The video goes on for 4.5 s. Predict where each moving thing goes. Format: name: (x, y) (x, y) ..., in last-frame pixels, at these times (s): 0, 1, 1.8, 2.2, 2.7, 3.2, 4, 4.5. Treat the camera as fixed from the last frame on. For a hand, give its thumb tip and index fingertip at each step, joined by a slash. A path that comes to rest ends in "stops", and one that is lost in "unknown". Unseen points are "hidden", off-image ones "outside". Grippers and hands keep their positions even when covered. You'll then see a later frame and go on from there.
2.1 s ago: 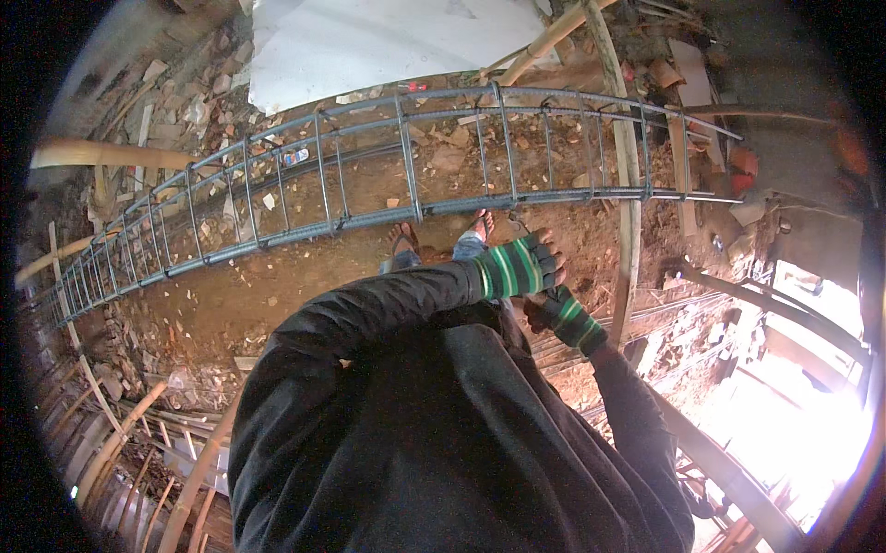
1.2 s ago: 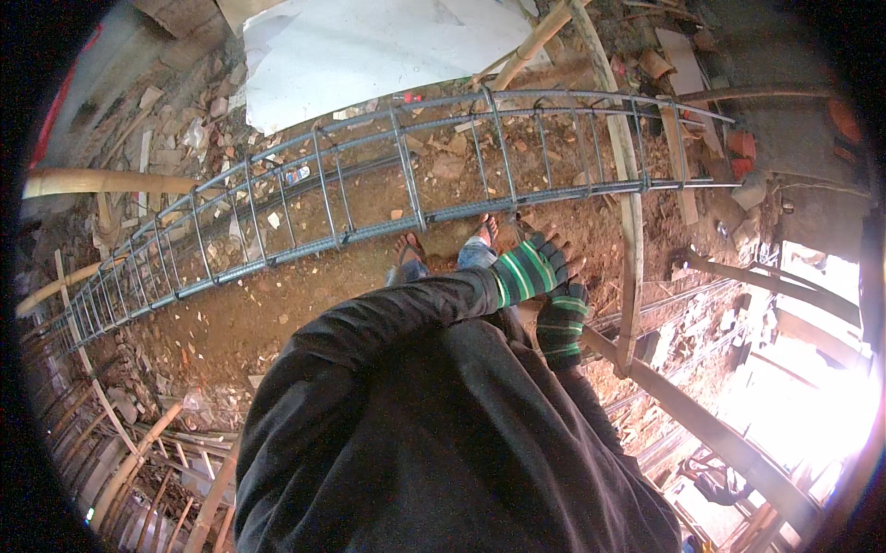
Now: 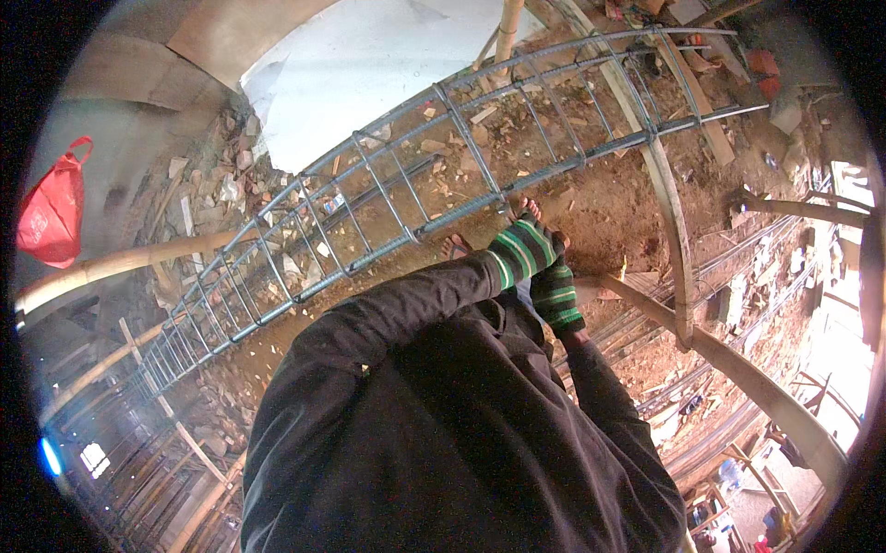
pincer pliers with black and orange handles: (521, 228) (538, 263) (523, 245) (518, 253) (526, 254) (517, 242) stops
left hand: (543, 242)/(541, 228) (550, 264)/(570, 251) (538, 257)/(542, 245) (525, 273)/(532, 263) (517, 252)/(548, 221) (471, 195)/(463, 187) (480, 198)/(461, 194) (481, 202)/(462, 195)
right hand: (534, 275)/(538, 254) (543, 281)/(535, 293) (529, 296)/(528, 276) (530, 292)/(510, 296) (525, 284)/(515, 271) (533, 271)/(517, 263) (527, 282)/(523, 261) (526, 282)/(519, 267)

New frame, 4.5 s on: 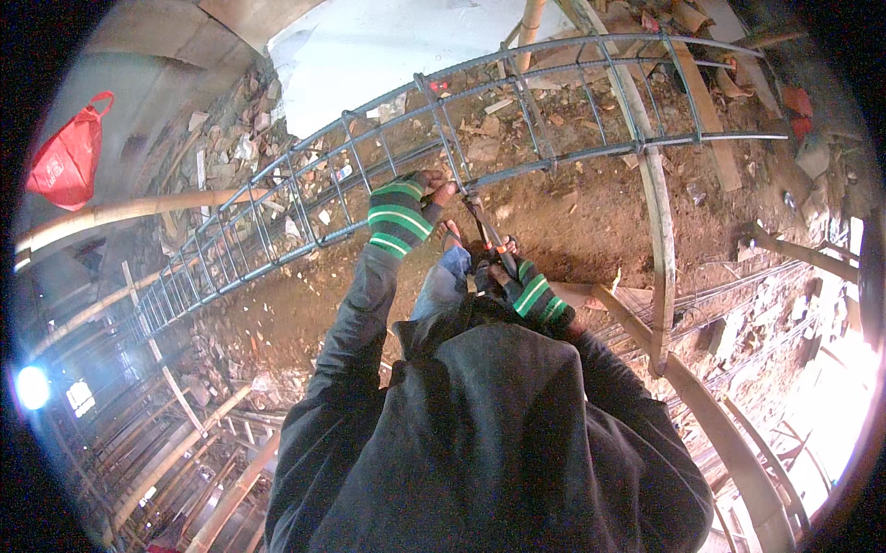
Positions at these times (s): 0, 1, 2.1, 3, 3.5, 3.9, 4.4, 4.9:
pincer pliers with black and orange handles: (490, 238) (494, 231) (564, 237) (531, 240) (505, 231) (499, 233) (515, 122) (484, 98)
left hand: (451, 193)/(436, 183) (527, 242)/(541, 246) (459, 222)/(445, 207) (443, 180)/(446, 174) (446, 176)/(449, 168) (454, 176)/(456, 171) (429, 178)/(425, 162) (391, 166)/(368, 153)
right hand: (494, 277)/(491, 261) (514, 285)/(517, 260) (554, 279)/(558, 268) (542, 287)/(538, 254) (522, 271)/(520, 244) (508, 272)/(515, 240) (509, 189)/(526, 152) (497, 164)/(506, 127)

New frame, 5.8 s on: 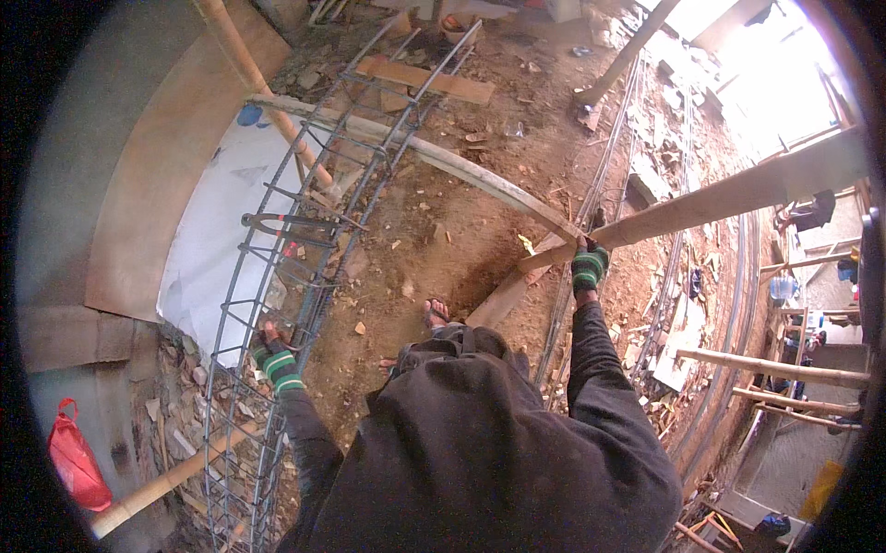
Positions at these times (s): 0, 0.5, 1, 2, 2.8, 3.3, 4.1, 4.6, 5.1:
thin tie wire: hidden hidden hidden hidden hidden (469, 258) (420, 282) hidden hidden
left hand: (267, 321)/(271, 330) (262, 324)/(272, 330) (263, 322)/(267, 333) (248, 338)/(256, 346) (424, 185)/(442, 187) (466, 217)/(472, 253) (424, 257)/(438, 256) (430, 303)/(435, 301) (371, 333)/(377, 336)
right hand: (579, 237)/(582, 239) (574, 226)/(576, 230) (568, 221)/(573, 234) (661, 219)/(660, 220) (428, 376)/(427, 359) (548, 235)/(542, 204) (702, 258)/(706, 243) (556, 211)/(556, 209) (555, 211)/(553, 210)

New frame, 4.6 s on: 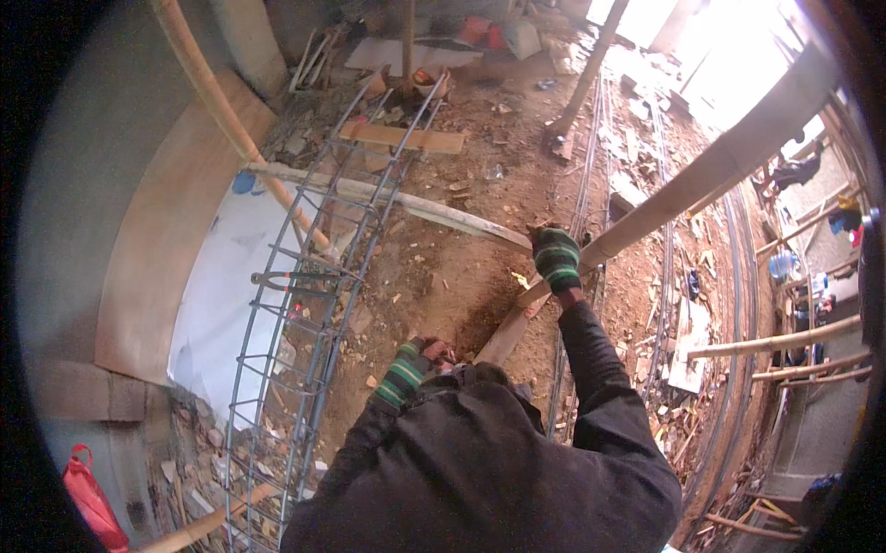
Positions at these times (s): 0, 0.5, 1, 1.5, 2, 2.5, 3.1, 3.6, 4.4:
thin tie wire: hidden hidden hidden hidden hidden hidden (403, 301) (376, 341) hidden
left hand: (432, 342)/(437, 341) (381, 378)/(387, 381) (386, 363)/(391, 367) (393, 364)/(398, 367) (398, 365)/(400, 369) (410, 251)/(418, 245) (399, 297)/(407, 287) (368, 340)/(389, 334) (338, 385)/(339, 386)
right hand: (536, 241)/(537, 239) (537, 241)/(536, 241) (534, 235)/(531, 234) (528, 234)/(527, 234) (527, 235)/(527, 234) (374, 181)/(374, 177) (340, 92)/(341, 90) (315, 96)/(300, 96) (227, 159)/(214, 176)

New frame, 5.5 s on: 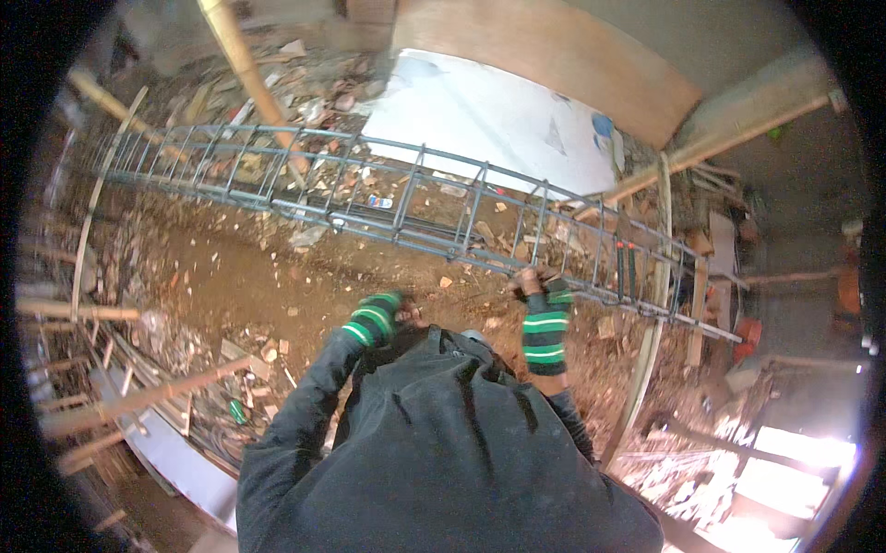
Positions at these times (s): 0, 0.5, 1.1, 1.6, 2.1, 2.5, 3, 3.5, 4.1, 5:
thin tie wire: hidden (488, 303) (514, 271) (520, 272) (522, 268) (532, 271) (531, 276) (514, 269) (523, 269) (518, 263)
left hand: (415, 323)/(413, 303) (479, 301)/(481, 297) (503, 266)/(500, 273) (509, 268)/(506, 274) (521, 273)/(517, 276) (519, 273)/(514, 268) (523, 275)/(517, 267) (511, 279)/(509, 270) (523, 269)/(517, 274) (512, 260)/(511, 274)
right hand: (528, 274)/(528, 274) (503, 302)/(504, 298) (527, 266)/(540, 262) (540, 255)/(547, 255) (537, 250)/(541, 249) (557, 256)/(555, 252) (549, 290)/(543, 284) (526, 273)/(525, 258) (520, 248)/(524, 241) (518, 257)/(519, 240)

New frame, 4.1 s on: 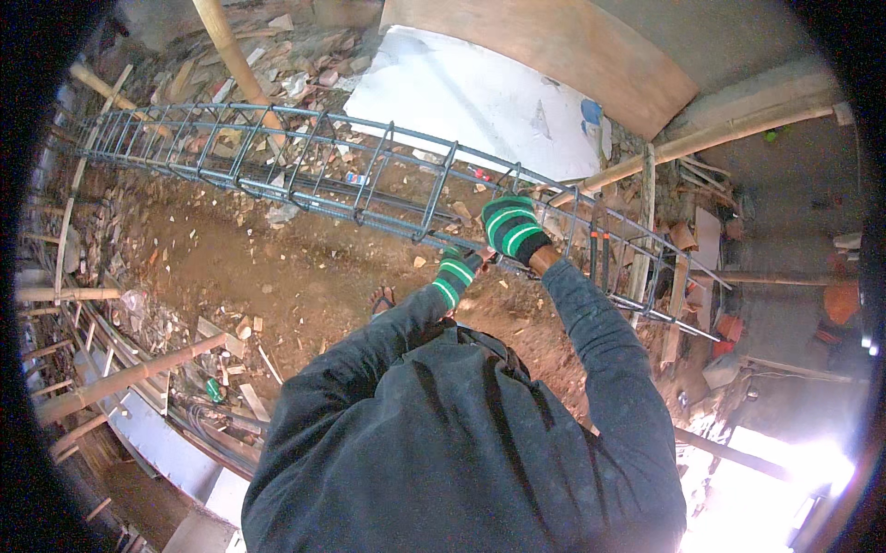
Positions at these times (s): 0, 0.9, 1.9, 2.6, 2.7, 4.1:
left hand: (492, 253)/(486, 257) (480, 243)/(480, 257) (473, 243)/(476, 256) (482, 246)/(478, 249) (482, 248)/(478, 248) (498, 260)/(490, 248)
right hand: (489, 231)/(493, 224) (486, 240)/(488, 223) (497, 249)/(498, 246) (513, 236)/(519, 231) (520, 245)/(518, 240) (485, 221)/(488, 218)

